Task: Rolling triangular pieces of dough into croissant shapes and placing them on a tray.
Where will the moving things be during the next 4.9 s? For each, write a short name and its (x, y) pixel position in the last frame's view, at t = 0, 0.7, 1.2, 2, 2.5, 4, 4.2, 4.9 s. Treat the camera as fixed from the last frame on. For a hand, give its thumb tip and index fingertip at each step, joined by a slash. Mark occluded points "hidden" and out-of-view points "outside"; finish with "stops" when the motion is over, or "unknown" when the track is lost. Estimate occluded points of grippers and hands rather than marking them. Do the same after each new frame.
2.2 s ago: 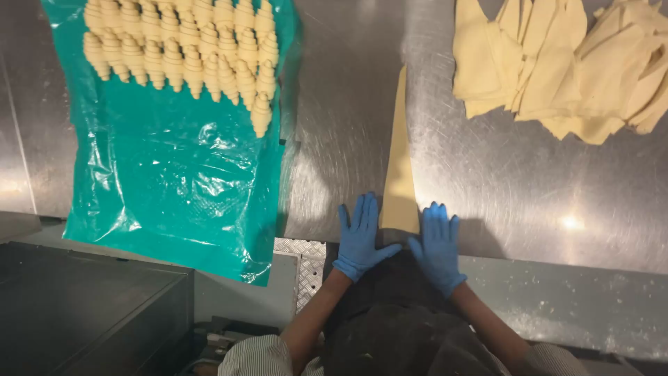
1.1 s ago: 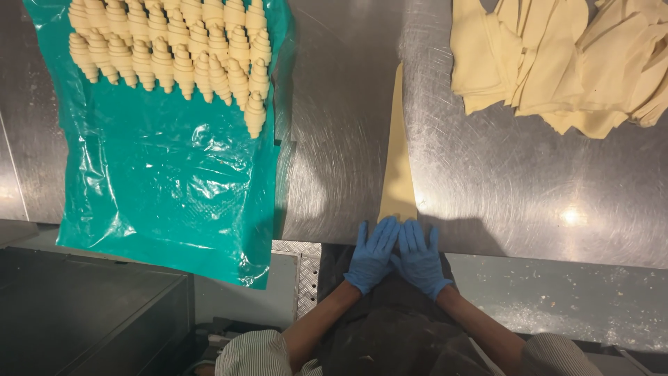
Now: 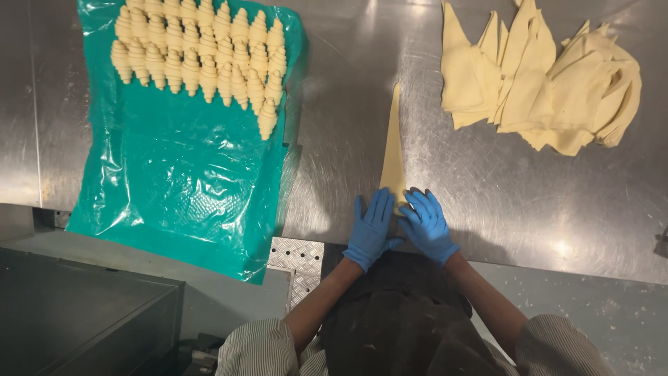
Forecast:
croissant dough piece: (394, 175) (392, 173) (393, 164) (426, 185) (434, 190) (440, 188) (441, 191) (437, 194)
left hand: (403, 242)/(390, 196) (388, 206)/(390, 188) (393, 192)/(404, 168) (418, 194)/(422, 173) (420, 196)/(429, 179) (432, 197)/(440, 177) (436, 200)/(446, 181) (438, 207)/(448, 177)
right hand: (400, 219)/(401, 202) (400, 209)/(402, 193) (401, 198)/(404, 174) (437, 197)/(427, 150) (451, 205)/(444, 163) (456, 204)/(452, 157) (457, 204)/(454, 159) (461, 200)/(457, 157)

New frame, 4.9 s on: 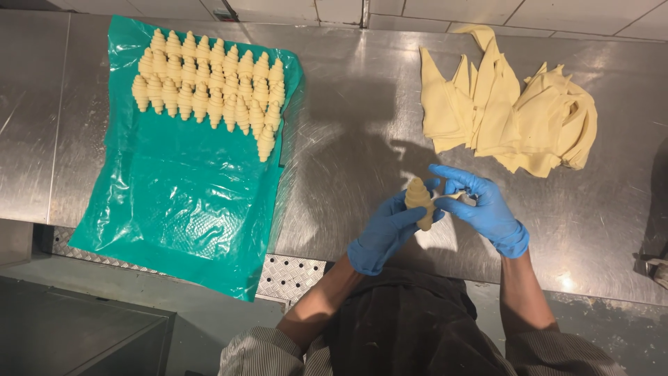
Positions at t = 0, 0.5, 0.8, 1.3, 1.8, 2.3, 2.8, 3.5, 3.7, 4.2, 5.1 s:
croissant dough piece: (420, 202) (420, 199) (423, 198) (386, 194) (249, 142) (249, 140) (238, 141) (240, 143) (243, 143) (247, 143) (248, 143)
left hand: (420, 211)/(429, 187) (417, 205)/(429, 186) (412, 203)/(423, 182) (377, 205)/(387, 179) (254, 153)/(241, 135) (252, 152)/(234, 133) (251, 157)/(218, 138) (244, 158)/(221, 148) (250, 149)/(231, 138) (253, 152)/(240, 136) (253, 152)/(239, 132)
right hand: (440, 205)/(435, 168) (440, 198)/(439, 165) (442, 192)/(439, 162) (398, 183)/(396, 148) (361, 182)/(365, 155) (372, 188)/(379, 163) (438, 151)/(445, 140) (440, 139)/(437, 110) (437, 141)/(437, 108) (431, 137)/(440, 109) (429, 138)/(448, 127)

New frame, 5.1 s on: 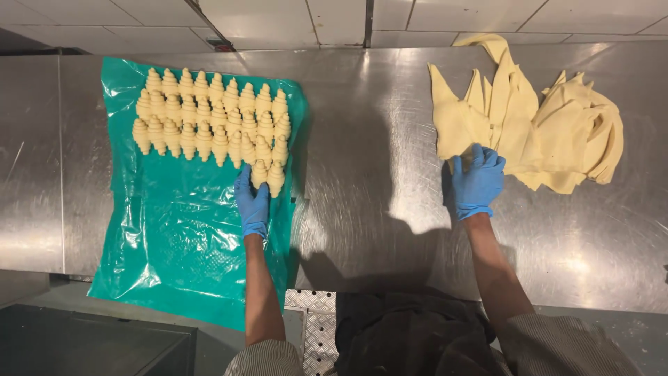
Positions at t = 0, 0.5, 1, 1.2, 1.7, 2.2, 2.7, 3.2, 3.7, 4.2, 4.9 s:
croissant dough piece: (455, 125) (460, 127) (476, 123) (467, 120) (409, 220) (419, 220) (412, 214) (407, 199) (404, 195) (407, 203) (407, 203)
left hand: (266, 184)/(249, 165) (290, 199)/(265, 188) (485, 148)/(452, 100) (439, 148)/(434, 125) (418, 242)/(408, 220) (431, 276)/(423, 262) (454, 275)/(428, 237) (452, 273)/(428, 235) (452, 275)/(430, 236) (434, 269)/(396, 232) (432, 269)/(400, 239)
right hand: (453, 158)/(475, 146) (472, 132)/(486, 121) (485, 89)/(500, 61) (471, 130)/(483, 106) (436, 197)/(417, 193) (412, 201)/(404, 196) (403, 193)/(395, 193) (385, 144)/(379, 147) (375, 112)/(371, 117) (430, 256)/(433, 226) (429, 258)/(435, 227)

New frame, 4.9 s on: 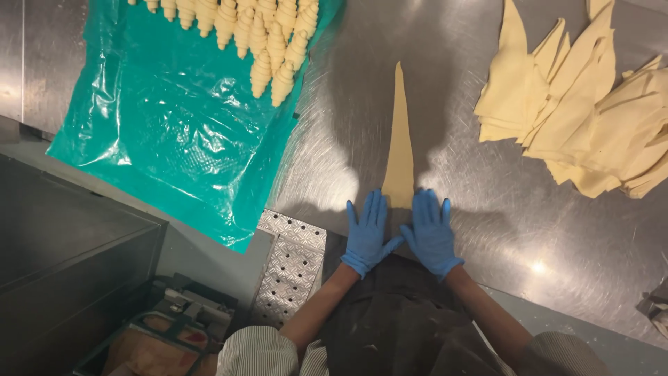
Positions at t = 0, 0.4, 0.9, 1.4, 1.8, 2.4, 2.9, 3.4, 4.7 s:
croissant dough piece: (400, 159) (401, 164) (404, 160) (404, 158) (402, 157) (397, 155) (400, 154) (432, 179) (451, 206)
left hand: (402, 236)/(381, 196) (400, 259)/(390, 216) (402, 254)/(397, 198) (401, 218)/(398, 188) (395, 200)/(394, 168) (394, 188)/(393, 164) (398, 174)/(412, 147) (412, 178)/(420, 160) (447, 217)/(461, 194)
right hand: (404, 224)/(421, 194) (395, 247)/(401, 218) (395, 225)/(404, 197) (399, 217)/(403, 191) (402, 199)/(407, 174) (403, 184)/(406, 172) (409, 182)/(421, 152) (441, 194)/(441, 147) (460, 220)/(464, 174)

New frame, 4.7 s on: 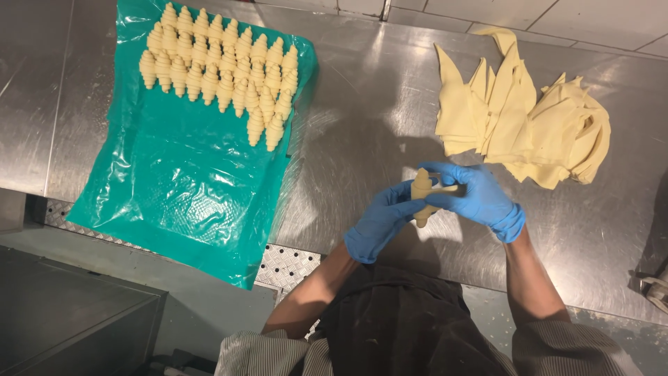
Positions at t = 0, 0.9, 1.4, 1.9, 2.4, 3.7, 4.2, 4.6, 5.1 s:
croissant dough piece: (422, 194) (422, 194) (422, 189) (412, 186) (420, 186) (213, 125) (218, 120) (225, 120) (236, 123)
left hand: (419, 203)/(429, 185) (417, 199)/(428, 186) (411, 194)/(422, 178) (409, 187)/(421, 179) (414, 191)/(426, 177) (222, 135)/(211, 119) (226, 132)/(213, 115) (231, 130)/(221, 114) (241, 135)/(234, 118)
right hand: (431, 204)/(426, 166) (438, 199)/(431, 167) (441, 193)/(435, 160) (449, 186)/(449, 159) (438, 185)/(438, 160) (238, 165)/(230, 140) (240, 164)/(235, 137) (246, 167)/(243, 143) (269, 184)/(266, 159)

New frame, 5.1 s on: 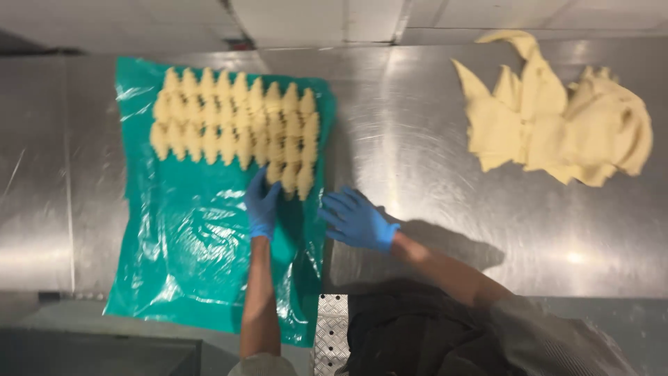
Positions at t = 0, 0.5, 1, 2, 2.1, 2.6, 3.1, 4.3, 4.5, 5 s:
croissant dough piece: (273, 173) (298, 186) stops
croissant dough piece: (491, 125) (491, 125) (488, 125) (476, 124) (463, 150) (440, 222) (441, 223) (440, 202) stops
left hand: (280, 184)/(269, 168) (300, 216)/(288, 206) (441, 231)/(436, 215) (504, 159)/(479, 132) (473, 163)/(467, 148) (468, 245)/(453, 224) (467, 258)/(450, 245) (489, 273)/(469, 237) stops
right hand: (327, 234)/(319, 208) (524, 165)/(540, 149) (515, 157)/(529, 145) (497, 148)/(498, 118) (496, 165)/(510, 129) (475, 204)/(453, 205) (451, 195)/(439, 192) (438, 149)/(427, 152) (432, 130)/(422, 134) (424, 103)/(416, 108)

